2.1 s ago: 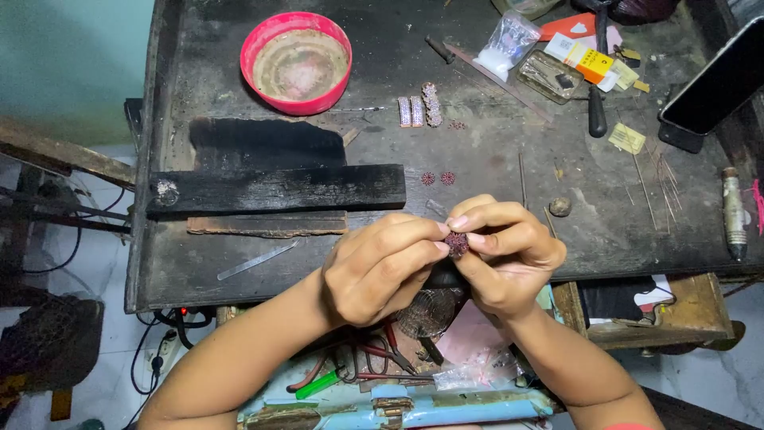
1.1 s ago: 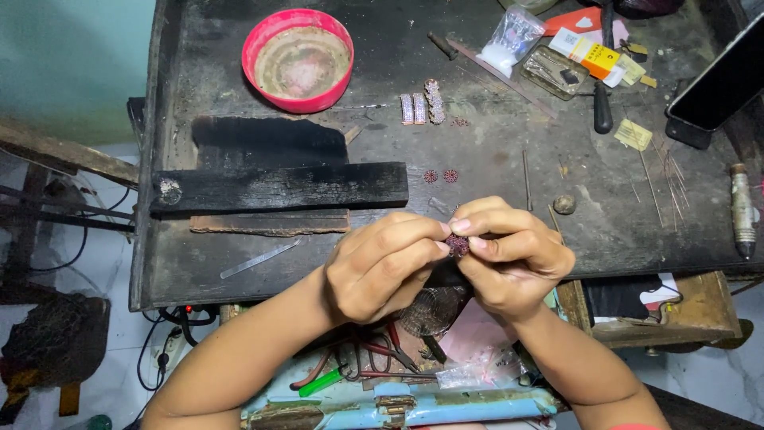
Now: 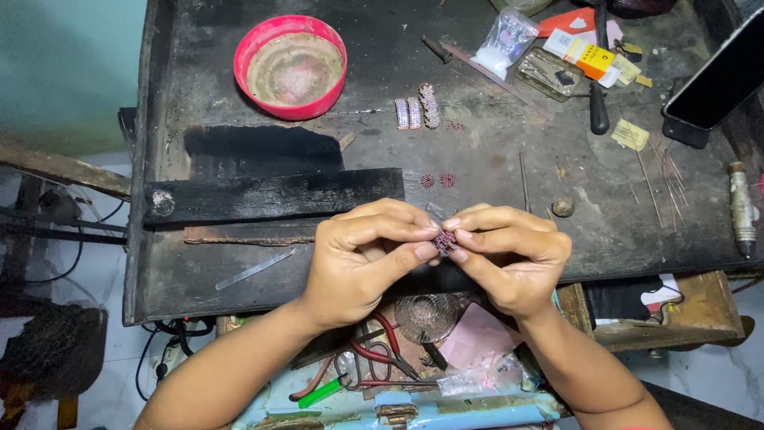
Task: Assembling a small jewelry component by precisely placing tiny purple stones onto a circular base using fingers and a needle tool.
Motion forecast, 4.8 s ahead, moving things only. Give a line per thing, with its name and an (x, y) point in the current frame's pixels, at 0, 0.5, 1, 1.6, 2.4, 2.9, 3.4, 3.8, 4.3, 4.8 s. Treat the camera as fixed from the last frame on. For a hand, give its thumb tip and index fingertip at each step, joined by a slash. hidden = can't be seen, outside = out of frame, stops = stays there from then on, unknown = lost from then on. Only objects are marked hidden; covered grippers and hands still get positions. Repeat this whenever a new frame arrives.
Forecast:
purple stone-studded jewelry piece: (445, 241) (444, 241) (444, 240) (442, 239) (444, 252) (449, 251) (448, 263) (447, 259) stops
left hand: (438, 252)/(435, 240) (433, 248)/(430, 239) (431, 247)/(431, 239) (434, 246)/(434, 238) (430, 245)/(433, 243) (432, 252)/(436, 249) (429, 267)/(435, 266) (433, 261)/(433, 252) stops
right hand: (447, 249)/(458, 244) (446, 251)/(457, 246) (446, 250)/(458, 248) (444, 249)/(457, 247) (438, 258)/(459, 254) (446, 256)/(465, 249) (447, 275)/(461, 259) (446, 271)/(460, 253) stops

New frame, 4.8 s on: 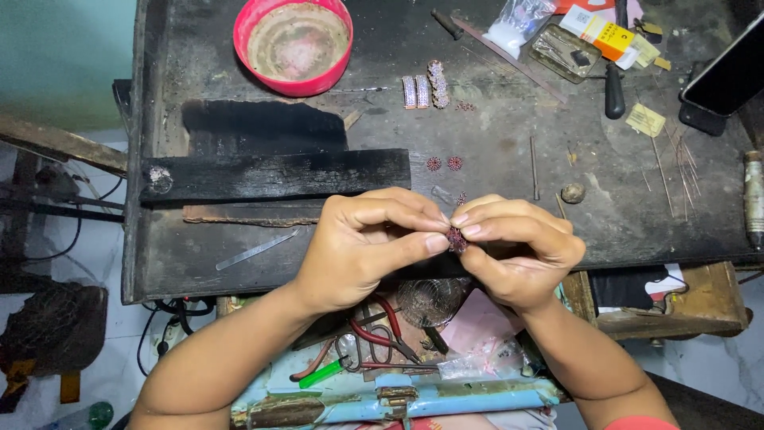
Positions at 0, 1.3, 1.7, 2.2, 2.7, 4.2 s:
purple stone-studded jewelry piece: (456, 240) (447, 221) (451, 219) stops
left hand: (443, 247)/(441, 230) (435, 222)/(437, 220) stops
right hand: (454, 252)/(467, 233) (453, 227)/(459, 220) (459, 224)/(467, 222) stops

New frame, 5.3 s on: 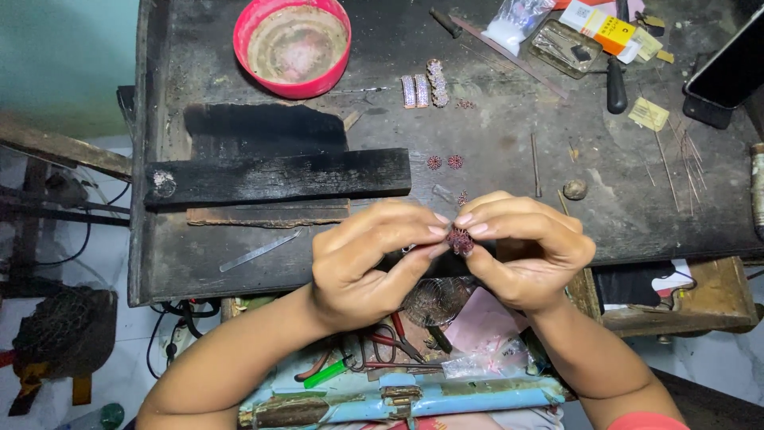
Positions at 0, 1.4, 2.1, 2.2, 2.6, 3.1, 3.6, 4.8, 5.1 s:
purple stone-studded jewelry piece: (460, 241) (455, 244) (455, 245) (455, 245) (455, 239) (453, 241) (454, 243) (448, 219) (439, 209)
left hand: (438, 242)/(443, 239) (430, 262)/(443, 253) (427, 269)/(441, 253) (426, 270)/(440, 252) (433, 254)/(440, 244) (432, 259)/(441, 248) (430, 253)/(443, 245) (439, 223)/(445, 202) (435, 218)/(438, 194)
right hand: (458, 249)/(473, 236) (451, 245)/(469, 236) (449, 245)/(467, 240) (447, 245)/(466, 238) (453, 242)/(469, 230) (448, 247)/(464, 233) (446, 246)/(461, 234) (456, 214)/(467, 187) (455, 190)/(465, 181)

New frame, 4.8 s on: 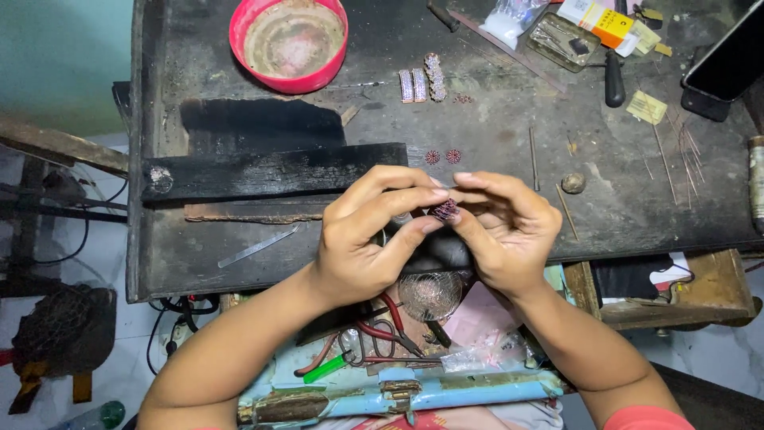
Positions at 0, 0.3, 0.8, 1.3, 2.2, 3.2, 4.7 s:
purple stone-studded jewelry piece: (445, 211) (436, 202) (440, 194) (407, 221) (410, 223) (405, 218) (404, 210)
left hand: (436, 215)/(442, 193) (433, 210)/(436, 186) (439, 202)/(434, 185) (410, 230)/(407, 211) (408, 228)/(409, 212) (405, 224)/(401, 209) (400, 223)/(393, 203)
right hand: (454, 208)/(464, 180) (453, 183)/(462, 174) (496, 166)/(483, 155) (468, 189)/(465, 182) (472, 186)/(469, 186) (475, 165)/(474, 162) (448, 215)/(447, 215)

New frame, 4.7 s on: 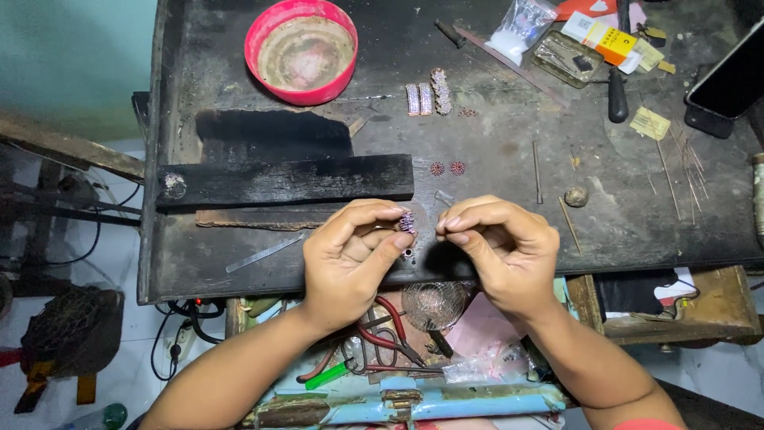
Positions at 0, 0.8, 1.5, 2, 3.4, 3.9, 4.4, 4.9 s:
left hand: (404, 235)/(397, 215) (411, 245)/(406, 219) (411, 243)/(408, 218) (411, 237)/(408, 221) (407, 233)/(404, 228) (409, 236)/(411, 226) stops
right hand: (450, 228)/(449, 229) (439, 237)/(443, 237) (431, 233)/(428, 236) (433, 238)/(453, 235) (427, 240)/(450, 240) (428, 234)/(452, 237) stops

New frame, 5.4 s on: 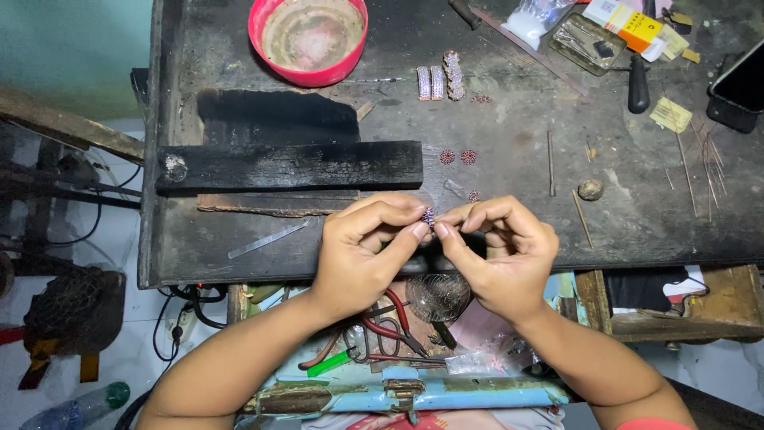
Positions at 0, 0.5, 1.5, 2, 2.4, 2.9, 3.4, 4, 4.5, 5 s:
purple stone-studded jewelry piece: (429, 217) (426, 215) (401, 191) (404, 194) (402, 193) (407, 197) (406, 195) (416, 231) (418, 232) (427, 244)
left hand: (421, 226)/(421, 218) (421, 223)/(417, 220) (397, 199)/(394, 195) (398, 204)/(397, 200) (399, 201)/(396, 197) (402, 205)/(399, 203) (400, 205)/(398, 200) (414, 240)/(412, 236) (410, 239)/(408, 236) (424, 249)/(422, 246)
right hand: (437, 224)/(465, 232) (434, 224)/(458, 229) (439, 246)/(438, 241) (435, 260)/(425, 237) (439, 249)/(434, 233) (434, 256)/(429, 241) (438, 253)/(429, 233) (449, 212)/(436, 213) (455, 246)/(451, 248) (443, 255)/(451, 257)

